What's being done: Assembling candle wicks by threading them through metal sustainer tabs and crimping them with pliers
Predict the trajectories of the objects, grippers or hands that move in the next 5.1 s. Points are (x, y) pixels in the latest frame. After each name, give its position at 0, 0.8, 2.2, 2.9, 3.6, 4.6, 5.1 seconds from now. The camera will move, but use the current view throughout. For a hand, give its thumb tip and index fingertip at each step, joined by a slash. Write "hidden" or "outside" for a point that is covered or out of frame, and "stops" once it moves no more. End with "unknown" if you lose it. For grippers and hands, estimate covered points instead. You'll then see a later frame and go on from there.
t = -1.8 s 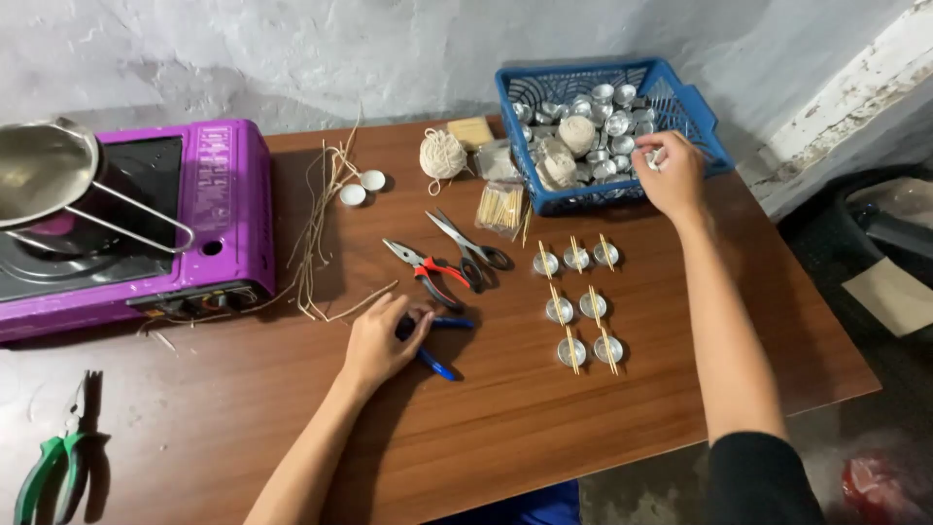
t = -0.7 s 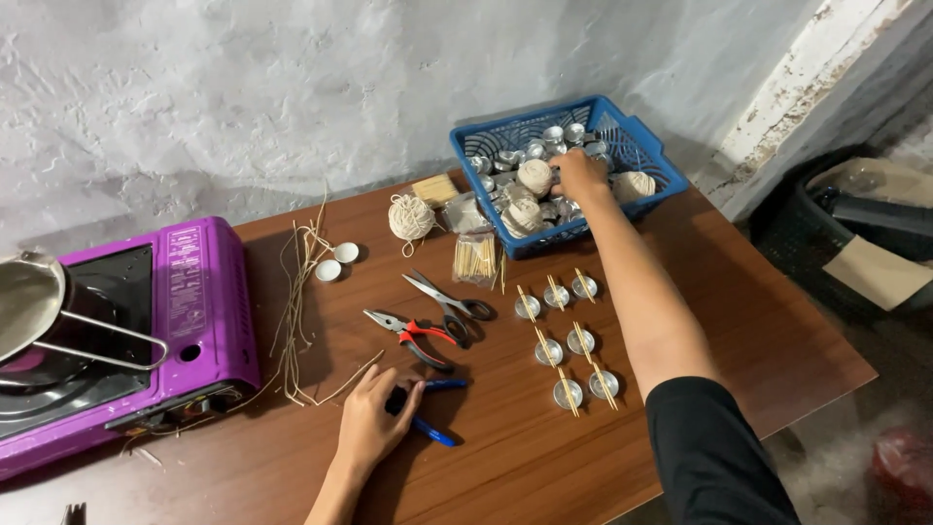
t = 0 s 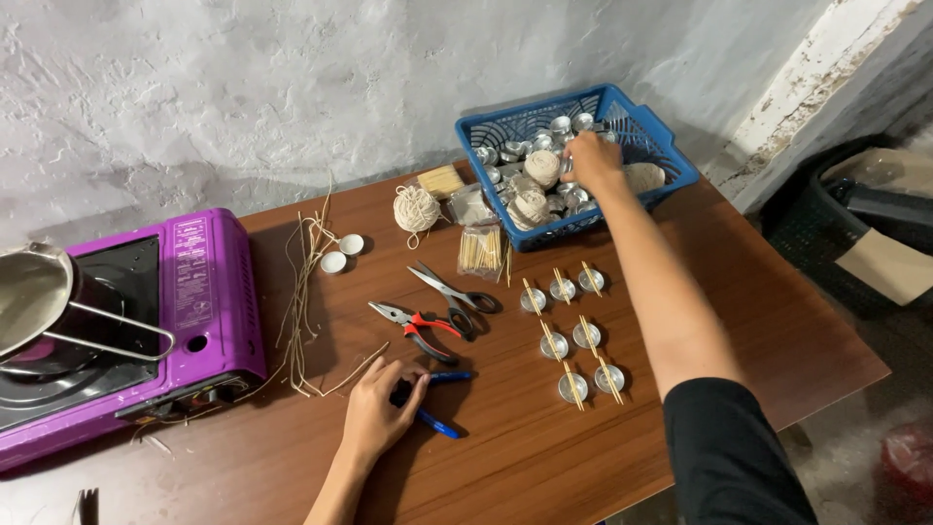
aluminium tealight cup: (569, 163) (579, 158) (394, 443) (394, 443) (394, 443) (394, 443) (423, 419)
blue-handled flush cutters: (433, 400) (433, 400) (397, 410) (392, 420) stops
long waxed wick strand: (350, 376) (350, 376) (348, 367) (332, 363) (361, 363) (364, 357) (356, 360)
left hand: (424, 377)/(420, 378) (426, 382)/(420, 378) (352, 374)/(336, 368) (342, 365)/(333, 356) (359, 368)/(349, 351) (366, 364)/(362, 352) (341, 356)/(335, 344)
right hand: (559, 181)/(569, 162) (573, 171)/(579, 146) (408, 435)/(410, 404) (351, 361)/(345, 349) (380, 361)/(379, 352) (382, 365)/(382, 345) (434, 414)/(426, 371)

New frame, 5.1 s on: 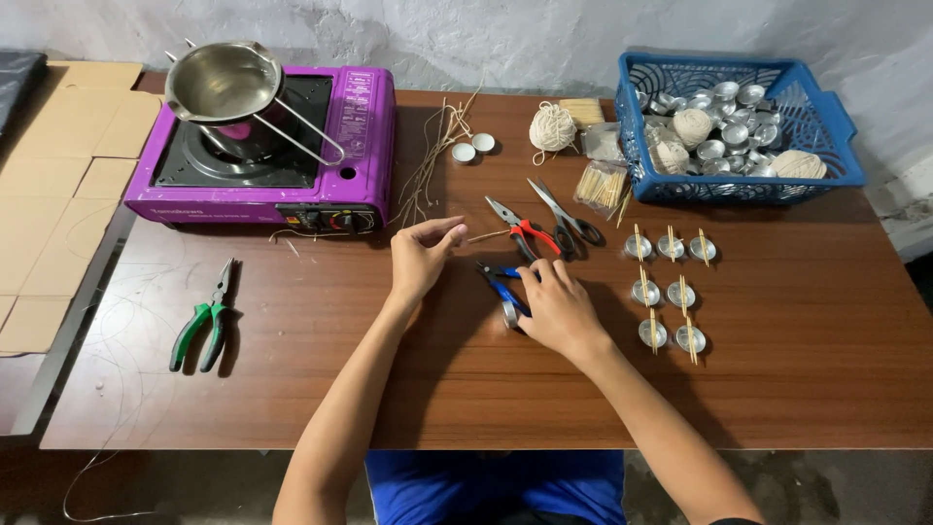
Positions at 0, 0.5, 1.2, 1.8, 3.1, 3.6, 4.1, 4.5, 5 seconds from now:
aluminium tealight cup: (510, 314) (494, 339) stops
blue-handled flush cutters: (503, 283) (503, 282) (525, 285) (517, 282) stops
left hand: (465, 230)/(463, 217) (468, 232)/(463, 218) (475, 236)/(471, 224) (481, 242)/(477, 229) (478, 246)/(478, 233) (477, 246)/(477, 233) (479, 248)/(477, 236) (478, 247)/(476, 236) (463, 247)/(461, 235)
right hand: (520, 313)/(524, 276) (515, 305)/(516, 272) (528, 306)/(518, 276) (516, 298)/(511, 271) (512, 292)/(510, 276) (511, 292)/(510, 277) (512, 289)/(514, 285) (513, 286)/(518, 285) (510, 294)/(524, 274)

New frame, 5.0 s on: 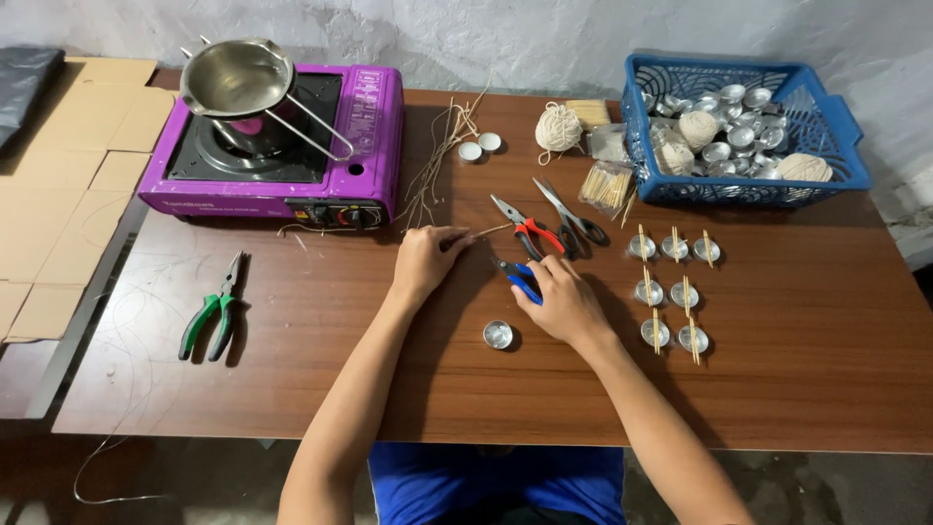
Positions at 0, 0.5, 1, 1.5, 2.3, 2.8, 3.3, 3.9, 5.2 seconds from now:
left hand: (469, 243)/(467, 231) (440, 227)/(443, 216) (399, 373)/(395, 358) (403, 368)/(395, 368) (406, 327)/(400, 317) (410, 344)/(408, 335) (405, 334)/(403, 327) (472, 224)/(476, 235) (476, 240)/(475, 242)
right hand: (514, 290)/(529, 271) (515, 298)/(531, 265) (513, 299)/(532, 268) (512, 298)/(531, 270) (512, 300)/(532, 267) (512, 301)/(533, 268) (512, 302)/(531, 268) (593, 217)/(593, 207) (600, 200)/(600, 204)

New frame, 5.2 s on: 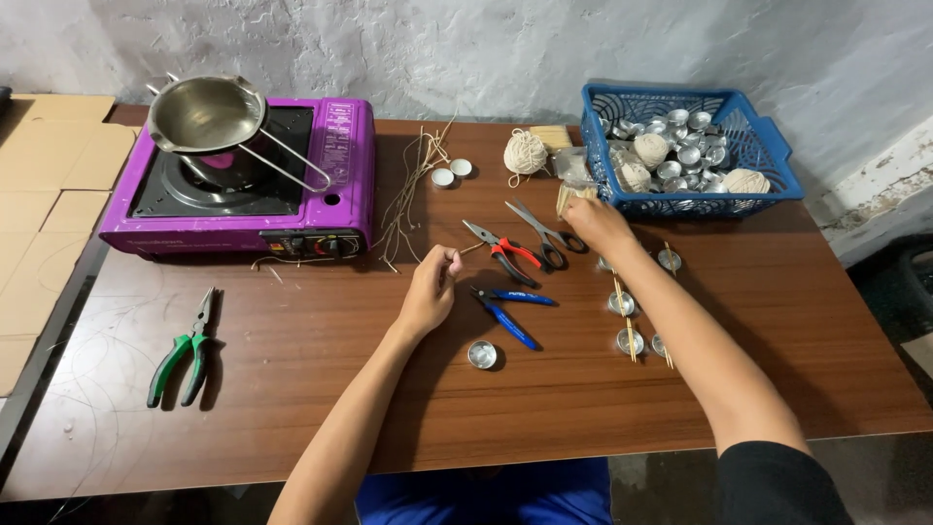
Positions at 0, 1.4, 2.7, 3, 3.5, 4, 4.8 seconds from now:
pair of wooden toothpicks: hidden (560, 215) (508, 291) (507, 288) (499, 280) stops
left hand: (459, 263)/(459, 265) (459, 262)/(461, 264) (507, 289)/(505, 279) (507, 293)/(506, 282) (502, 282)/(498, 274) stops
right hand: (572, 218)/(572, 222) (552, 217)/(555, 215) (513, 267)/(513, 261) (512, 268)/(518, 254) (507, 278)/(500, 268) (498, 285)/(495, 278) (499, 285)/(495, 281)

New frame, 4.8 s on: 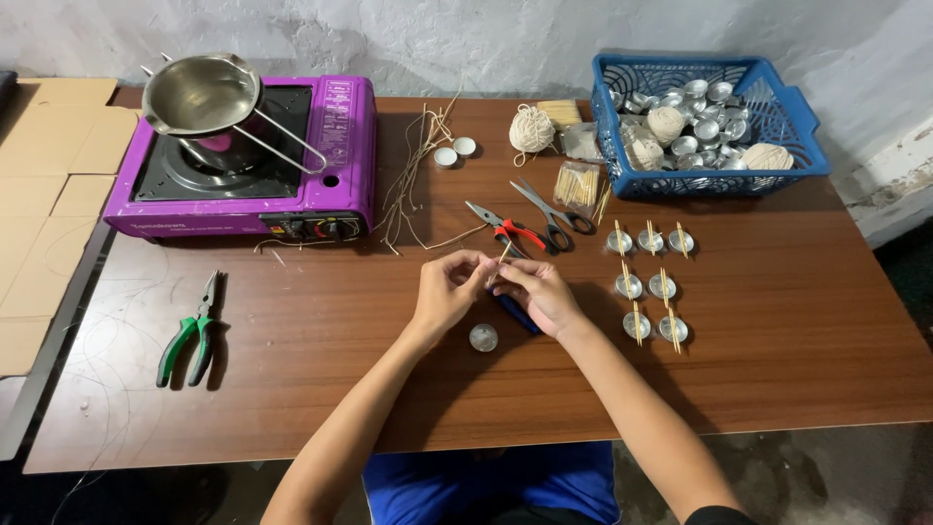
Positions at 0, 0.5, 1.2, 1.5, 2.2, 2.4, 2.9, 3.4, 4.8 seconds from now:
pair of wooden toothpicks: (499, 264) (495, 263) (496, 263) (497, 264) (493, 261) (493, 261) (493, 261) (494, 260) (478, 285)
left hand: (495, 264)/(493, 263) (487, 253)/(491, 252) (500, 266)/(500, 261) (501, 266)/(501, 260) (503, 266)/(500, 261) (501, 265)/(498, 260) (499, 266)/(498, 261) (493, 267)/(487, 265) (484, 282)/(487, 283)
right hand: (499, 269)/(494, 264) (494, 272)/(490, 262) (500, 272)/(495, 255) (504, 273)/(499, 258) (504, 270)/(491, 259) (502, 270)/(491, 259) (503, 270)/(494, 260) (508, 266)/(497, 257) (491, 281)/(485, 284)

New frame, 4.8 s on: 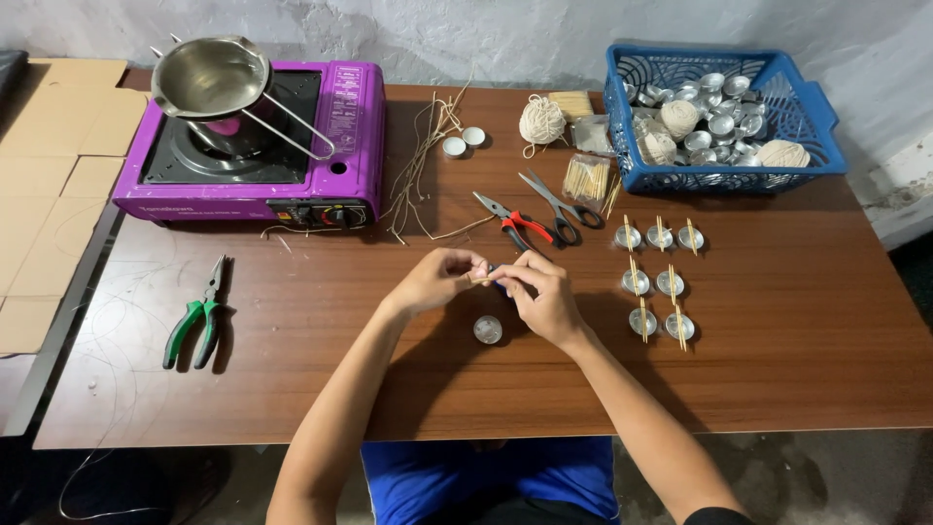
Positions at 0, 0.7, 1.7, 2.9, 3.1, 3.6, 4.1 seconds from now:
pair of wooden toothpicks: (484, 277) (496, 256) (497, 263) (497, 259) (494, 259) (482, 252) (471, 224)
left hand: (490, 274)/(493, 275) (494, 257)/(498, 258) (503, 263)/(500, 255) (496, 251)/(503, 259) (489, 253)/(496, 258) (476, 238)/(479, 235) (463, 232)/(459, 216)
right hand: (498, 274)/(491, 276) (509, 259)/(502, 253) (505, 269)/(500, 262) (505, 260)/(498, 249) (505, 265)/(503, 243) (514, 244)/(521, 231) (514, 241)/(535, 230)

